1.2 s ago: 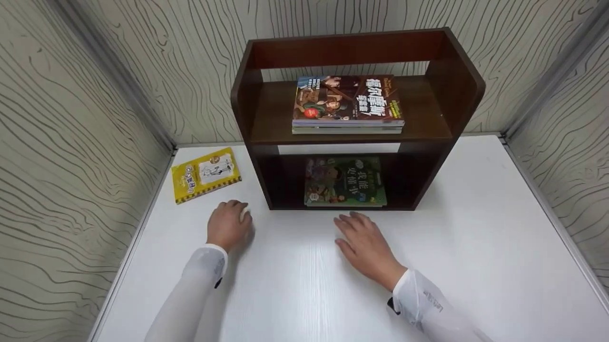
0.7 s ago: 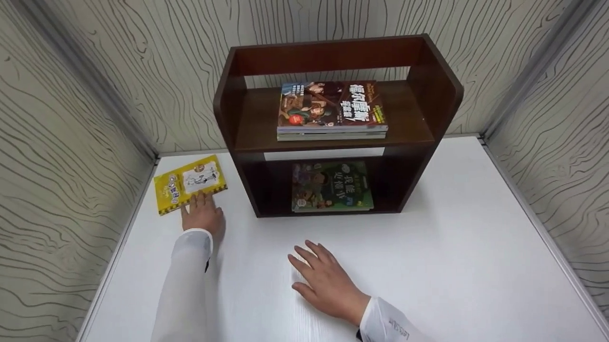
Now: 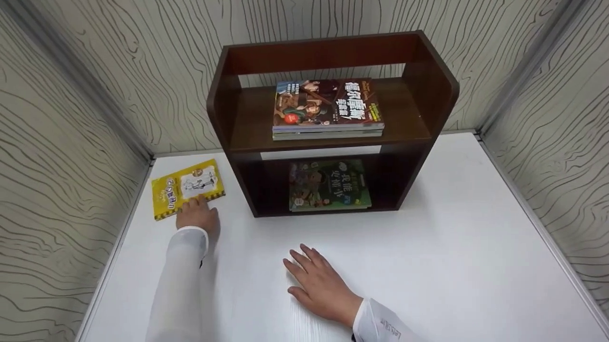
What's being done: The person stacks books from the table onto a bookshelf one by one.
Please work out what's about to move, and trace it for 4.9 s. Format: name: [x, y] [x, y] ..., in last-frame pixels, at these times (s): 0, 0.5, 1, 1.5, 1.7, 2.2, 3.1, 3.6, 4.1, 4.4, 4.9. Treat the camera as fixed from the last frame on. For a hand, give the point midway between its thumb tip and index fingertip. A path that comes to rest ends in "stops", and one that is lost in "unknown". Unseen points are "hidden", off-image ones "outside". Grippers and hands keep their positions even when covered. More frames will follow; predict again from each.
yellow book with cartoon cover: [188, 188] [188, 202] [196, 221] [207, 234] [218, 248] [256, 261] [321, 262] [326, 261] [325, 261] [327, 263] [337, 246]
left hand: [216, 212] [218, 226] [201, 239] [198, 250] [209, 262] [247, 273] [318, 250] [338, 305] [343, 327] [330, 313] [317, 269]

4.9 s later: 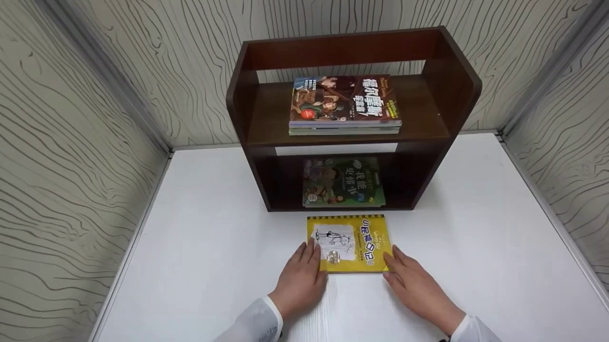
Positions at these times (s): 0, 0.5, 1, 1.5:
left hand: [328, 265] [312, 256] [318, 258] unknown
right hand: [392, 270] [403, 261] [402, 263] unknown

